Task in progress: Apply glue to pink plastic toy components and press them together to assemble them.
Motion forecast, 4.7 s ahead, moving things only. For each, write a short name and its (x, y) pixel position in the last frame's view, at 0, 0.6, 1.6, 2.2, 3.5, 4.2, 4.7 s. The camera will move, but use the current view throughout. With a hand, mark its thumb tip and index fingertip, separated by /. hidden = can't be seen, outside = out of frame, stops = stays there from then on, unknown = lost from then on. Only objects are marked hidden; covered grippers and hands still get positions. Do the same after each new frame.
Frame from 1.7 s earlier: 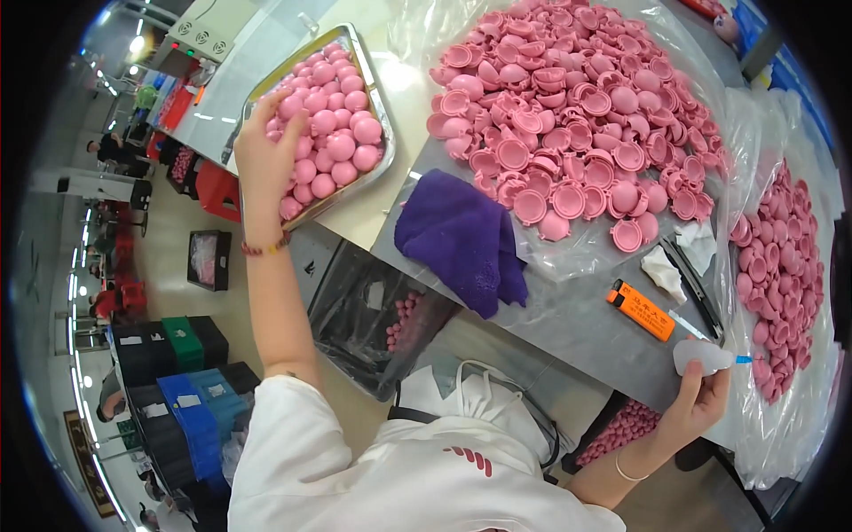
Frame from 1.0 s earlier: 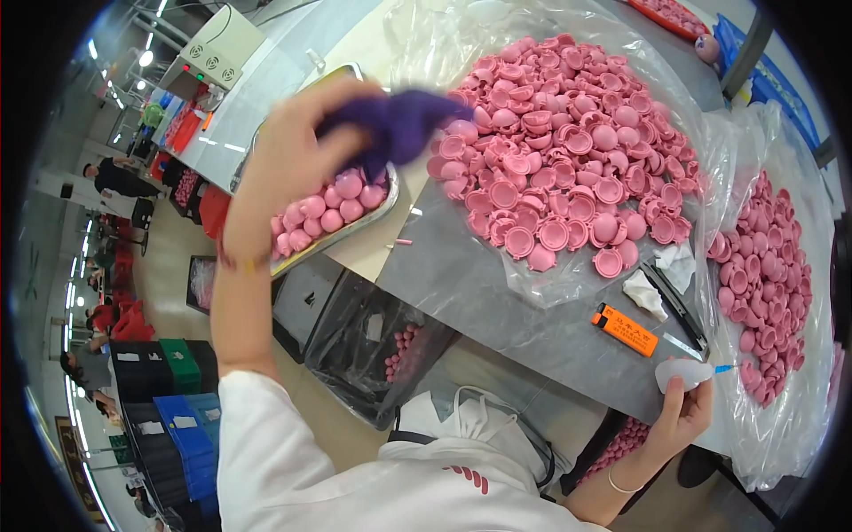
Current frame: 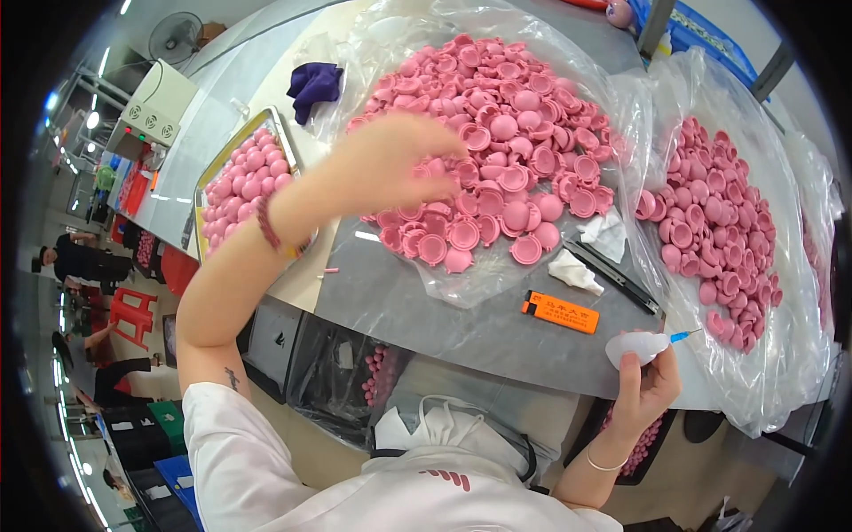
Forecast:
glue bottle with blue tip: (639, 348) (656, 361) (646, 431) (580, 433) (648, 326) (630, 313) (630, 313)
pink half-shell with tabs: hidden hidden (543, 370) (523, 380) (508, 392) (526, 380) (526, 378)
small pink dome cap: hidden hidden hidden hidden hidden (728, 324) (621, 374)
left hand: (450, 173)/(452, 146) (507, 251)/(501, 233) (529, 393)/(549, 342) (511, 416)/(518, 356) (492, 410)/(505, 357) (505, 409)/(526, 346) (506, 402)/(530, 344)
right hand: (628, 352)/(639, 336) (670, 361)/(663, 353) (670, 472)/(663, 391) (572, 498)/(575, 404) (645, 344)/(675, 320) (730, 329)/(740, 313) (616, 384)/(638, 358)

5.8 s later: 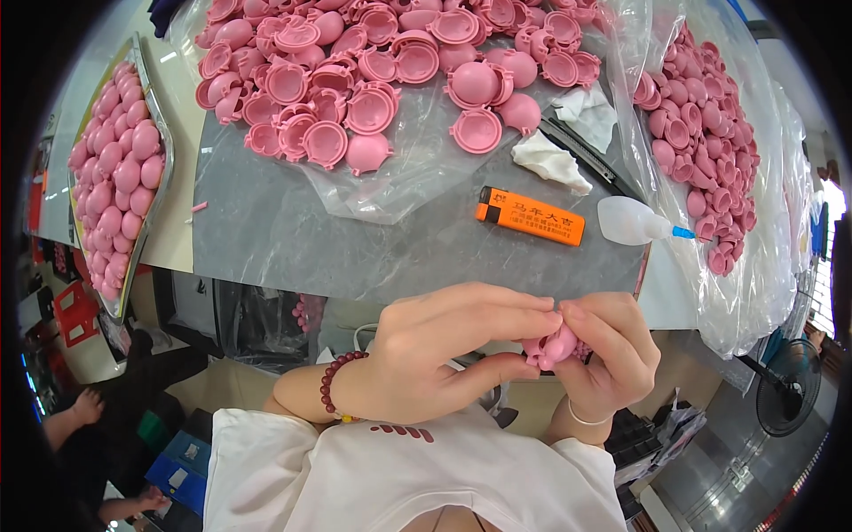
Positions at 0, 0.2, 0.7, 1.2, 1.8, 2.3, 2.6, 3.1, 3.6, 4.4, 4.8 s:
glue bottle with blue tip: (635, 222) (635, 222) (635, 222) (635, 222) (635, 222) (635, 222) (635, 222) (635, 222) (635, 222) (636, 315) (602, 353)
pink half-shell with tabs: (538, 348) (541, 351) (526, 338) (483, 353) (323, 326) hidden hidden hidden hidden hidden hidden
small pink dome cap: (560, 342) (564, 346) (542, 324) (480, 342) (335, 322) hidden hidden hidden hidden hidden hidden
left hand: (528, 368)/(547, 323) (527, 368)/(552, 321) (531, 377)/(539, 302) (476, 395)/(511, 325) (291, 344)/(338, 272) (225, 362)/(274, 274) (103, 152)/(121, 118) (76, 125)/(76, 107) (296, 109)/(302, 73) (560, 316)/(585, 286) (511, 267)/(582, 270)
right hand: (529, 348)/(567, 312) (528, 352)/(571, 316) (509, 347)/(566, 326) (675, 346)/(700, 308) (617, 319)/(632, 325) (571, 280)/(583, 284) (569, 281)/(580, 287) (586, 308)/(598, 308) (661, 267)/(694, 249) (666, 338)/(618, 277) (610, 402)/(600, 297)

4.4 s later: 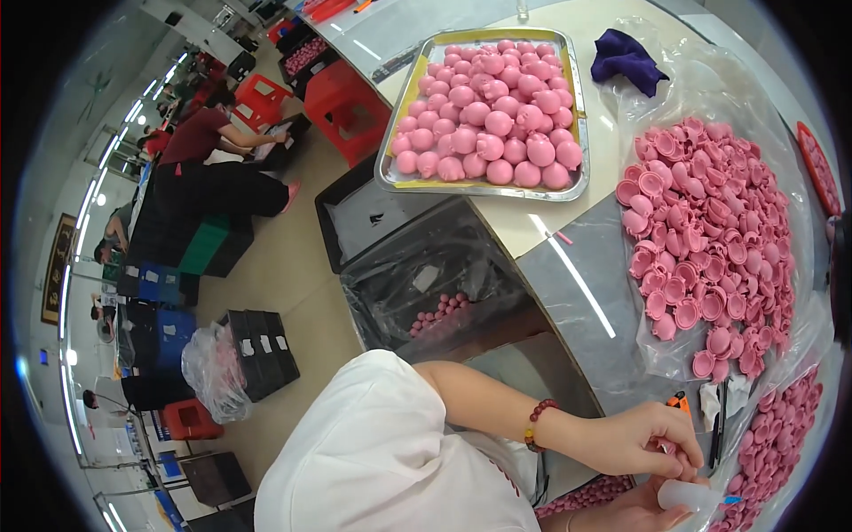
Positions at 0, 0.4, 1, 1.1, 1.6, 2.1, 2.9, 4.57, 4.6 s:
glue bottle with blue tip: (690, 497) (676, 499) (685, 522) outside (683, 530) (686, 522) (712, 489) (710, 464) (710, 464)
pink half-shell with tabs: hidden (667, 466) (675, 468) (671, 467) (656, 464) (654, 464) (653, 456) (647, 470) (643, 473)
left hand: (677, 470)/(691, 465) (687, 436)/(694, 459) (659, 485)/(690, 460) (654, 481)/(692, 454) (633, 479)/(668, 446) (628, 481)/(666, 447) (633, 467)/(669, 435) (625, 485)/(659, 450) (621, 486)/(657, 456)
right hand: (695, 513)/(695, 477) (675, 513)/(687, 478) outside/(693, 507) outside/(698, 522) outside/(685, 506) outside/(690, 500) (703, 496)/(722, 487) (639, 498)/(667, 486) (635, 498)/(665, 486)

